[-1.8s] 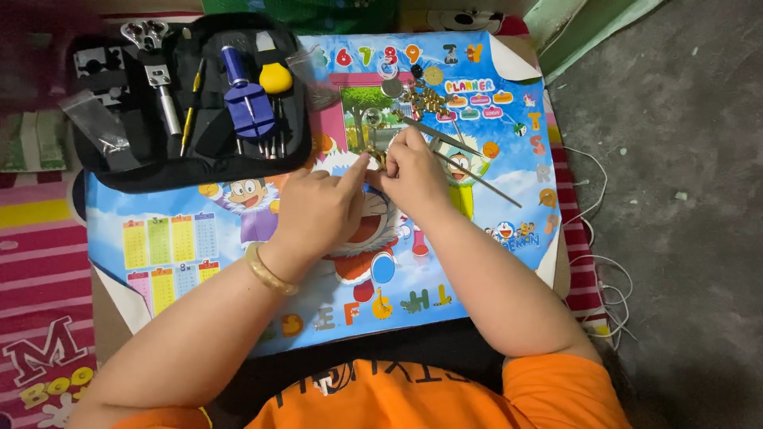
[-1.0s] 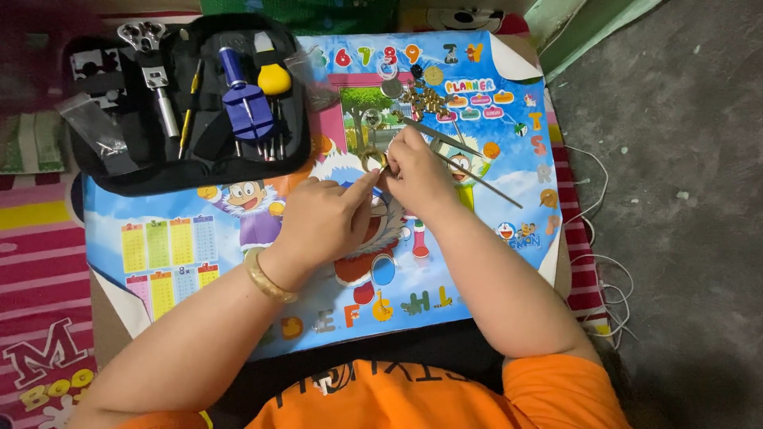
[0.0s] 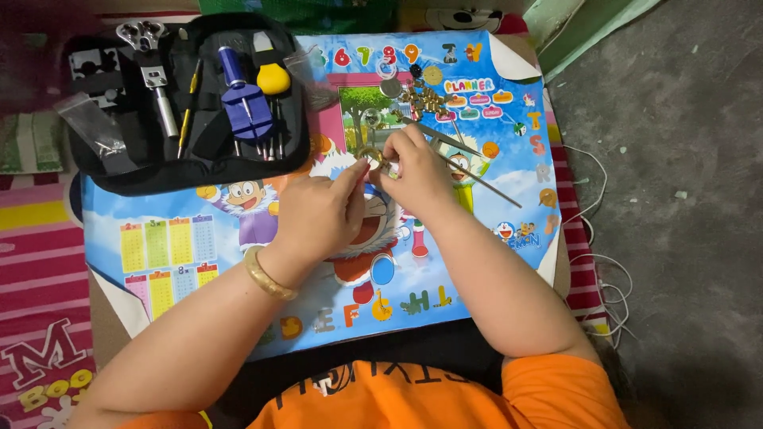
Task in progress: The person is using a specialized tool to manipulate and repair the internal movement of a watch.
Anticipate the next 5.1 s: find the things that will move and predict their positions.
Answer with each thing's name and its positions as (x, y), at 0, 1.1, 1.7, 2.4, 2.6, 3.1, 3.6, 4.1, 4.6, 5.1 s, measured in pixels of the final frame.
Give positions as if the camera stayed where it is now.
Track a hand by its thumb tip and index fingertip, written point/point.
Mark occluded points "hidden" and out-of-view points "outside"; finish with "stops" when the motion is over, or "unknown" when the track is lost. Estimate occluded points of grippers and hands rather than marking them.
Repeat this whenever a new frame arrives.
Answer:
left hand: (354, 189)/(364, 164) (356, 194)/(365, 165) (346, 182)/(350, 156) (348, 182)/(354, 154) (350, 184)/(355, 157) (346, 182)/(352, 155) (348, 181)/(355, 155) (351, 185)/(358, 161) (352, 186)/(358, 158) (356, 186)/(364, 157)
right hand: (371, 176)/(390, 161) (368, 173)/(390, 163) (362, 184)/(379, 140) (355, 186)/(380, 151) (353, 183)/(386, 157) (364, 187)/(388, 162) (376, 191)/(384, 162) (370, 176)/(389, 152) (377, 171)/(394, 157) (383, 168)/(392, 158)

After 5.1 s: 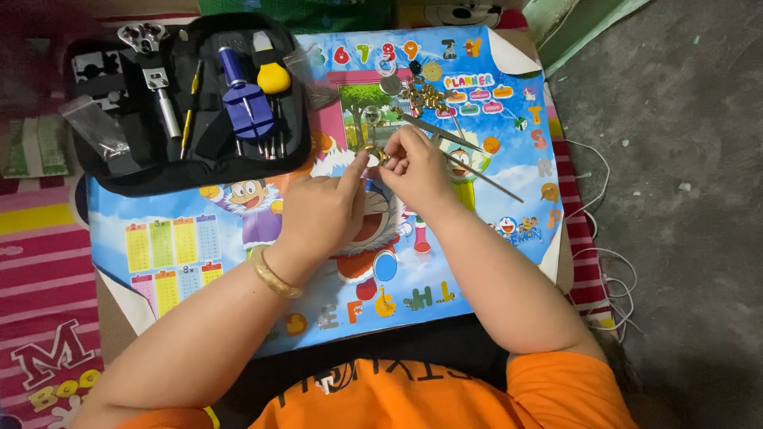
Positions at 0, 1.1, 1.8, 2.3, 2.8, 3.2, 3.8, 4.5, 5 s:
left hand: (357, 184)/(365, 155) (355, 196)/(366, 161) (347, 184)/(353, 149) (352, 190)/(360, 165) (361, 187)/(367, 164) (345, 180)/(360, 159) (342, 177)/(346, 160) (348, 182)/(350, 164) (351, 184)/(353, 168)
right hand: (384, 166)/(393, 155) (384, 162)/(392, 153) (381, 165)/(389, 153) (380, 162)/(388, 150) (381, 167)/(380, 145) (383, 161)/(376, 143) (391, 156)/(389, 142) (383, 157)/(387, 153) (383, 156)/(387, 152)

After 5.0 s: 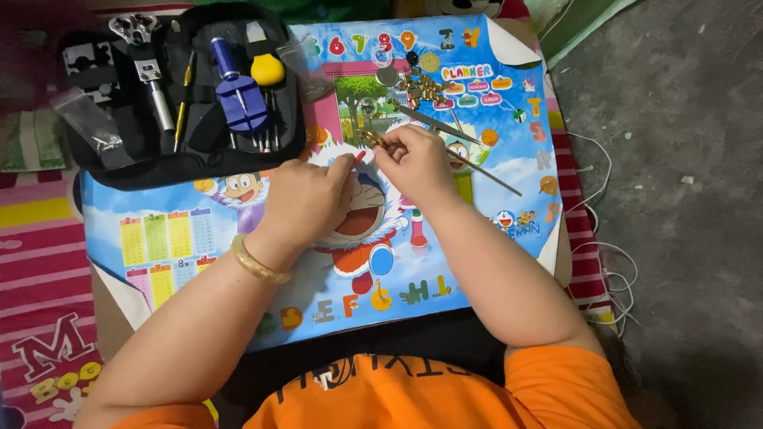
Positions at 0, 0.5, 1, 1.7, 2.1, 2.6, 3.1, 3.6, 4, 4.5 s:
gold ring-shaped watch case: (372, 139) (374, 139) (375, 141) (373, 138) (372, 145) (366, 146) (382, 147) (371, 177) (368, 159) (352, 162)
red-handled pry knife: (359, 157) (360, 157) (360, 155) (351, 154) (355, 159) (357, 162) (358, 158) (329, 127) (335, 142) (328, 145)
left hand: (346, 178)/(349, 162) (347, 185)/(348, 165) (345, 184)/(351, 155) (340, 174)/(343, 152) (344, 180)/(347, 159) (345, 183)/(349, 161) (346, 176)/(352, 158) (322, 142)/(337, 132) (345, 151)/(341, 140) (347, 152)/(341, 159)
right hand: (379, 149)/(383, 145) (378, 152)/(387, 146) (388, 138)/(388, 130) (381, 146)/(368, 118) (377, 159)/(361, 125) (371, 170)/(369, 126) (372, 161)/(370, 128) (371, 179)/(368, 151) (380, 154)/(377, 146) (369, 174)/(362, 166)

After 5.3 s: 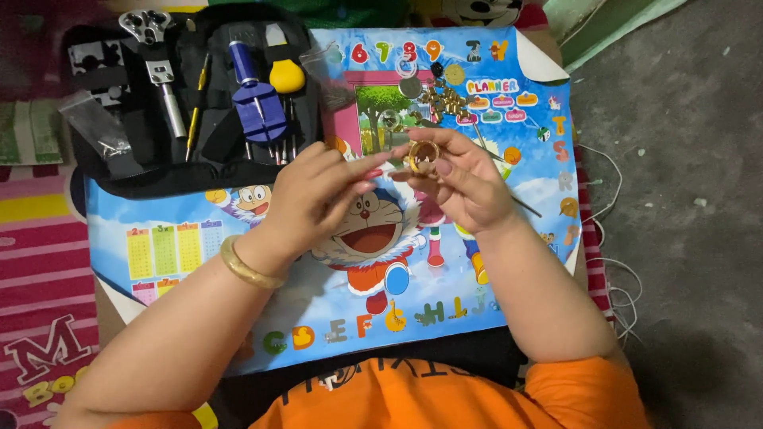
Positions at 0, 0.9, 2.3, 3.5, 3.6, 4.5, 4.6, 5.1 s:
gold ring-shaped watch case: (423, 156) (417, 159) (409, 169) (413, 169) (415, 168) (406, 172) stops
left hand: (369, 182)/(385, 158) (367, 186)/(386, 167) (360, 173)/(370, 162) (364, 182)/(381, 169) (365, 184)/(380, 169) (356, 174)/(366, 167) stops
right hand: (438, 164)/(413, 135) (416, 178)/(410, 140) (408, 191)/(403, 154) (411, 188)/(407, 149) (411, 189)/(407, 149) (397, 193)/(398, 155) stops

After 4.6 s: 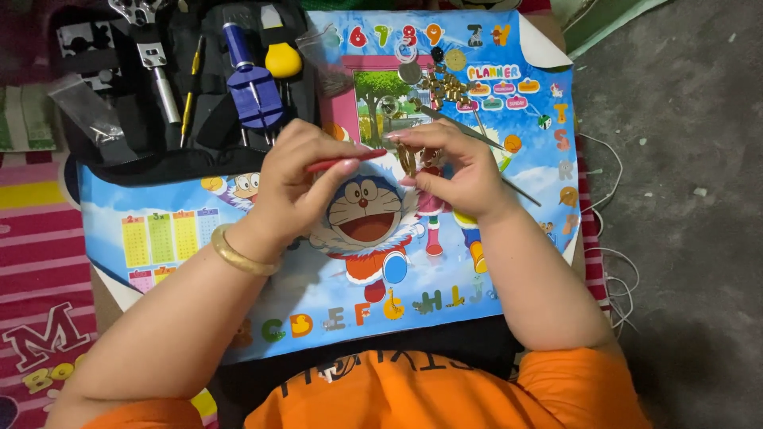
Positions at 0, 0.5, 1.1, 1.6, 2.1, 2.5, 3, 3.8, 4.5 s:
gold ring-shaped watch case: (405, 160) (405, 159) (403, 157) (404, 156) (411, 143) (417, 144) (413, 152) (416, 150) (420, 151)
red-handled pry knife: (356, 158) (357, 163) (350, 153) (359, 164) (357, 157) (354, 153) (359, 161) (367, 159) (375, 158)
left hand: (354, 158)/(365, 149) (352, 159)/(363, 154) (345, 150)/(353, 139) (354, 161)/(362, 152) (353, 161)/(355, 141) (349, 155)/(350, 137) (348, 159)/(361, 149) (359, 166)/(367, 150) (364, 173)/(368, 156)
right hand: (397, 181)/(397, 142) (392, 180)/(392, 140) (395, 180)/(395, 139) (392, 180)/(395, 136) (406, 169)/(412, 110) (407, 170)/(413, 115) (403, 174)/(410, 131) (405, 168)/(410, 134) (403, 168)/(400, 134)

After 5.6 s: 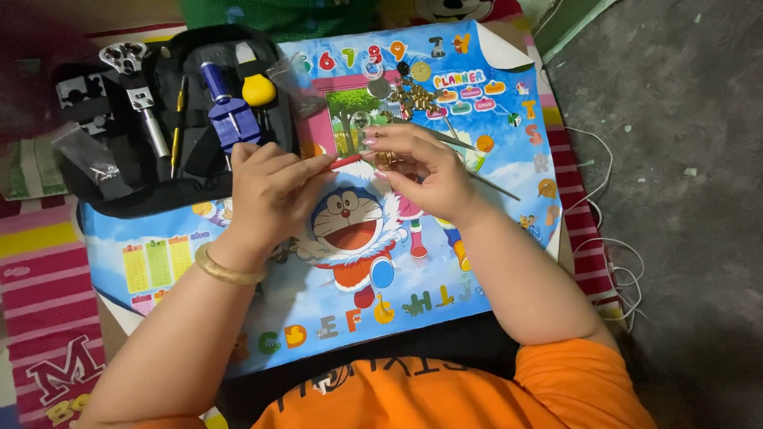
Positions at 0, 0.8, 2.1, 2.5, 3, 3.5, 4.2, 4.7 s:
gold ring-shaped watch case: (381, 158) (382, 163) (388, 169) (387, 147) (371, 156) (378, 142) (370, 138) (377, 142)
red-handled pry knife: (345, 162) (350, 168) (334, 159) (333, 155) (341, 156) (359, 164) stops
left hand: (327, 169)/(331, 156) (335, 176)/(337, 164) (323, 166)/(324, 150) (321, 165)/(324, 142) (327, 169)/(329, 147) (342, 180)/(357, 157) (339, 178)/(355, 150) (340, 178)/(345, 157)
right hand: (377, 172)/(366, 142) (375, 176)/(361, 148) (385, 155)/(382, 148) (388, 151)/(371, 121) (373, 169)/(369, 140) (378, 156)/(377, 124) (380, 151)/(376, 126) (387, 152)/(387, 134)

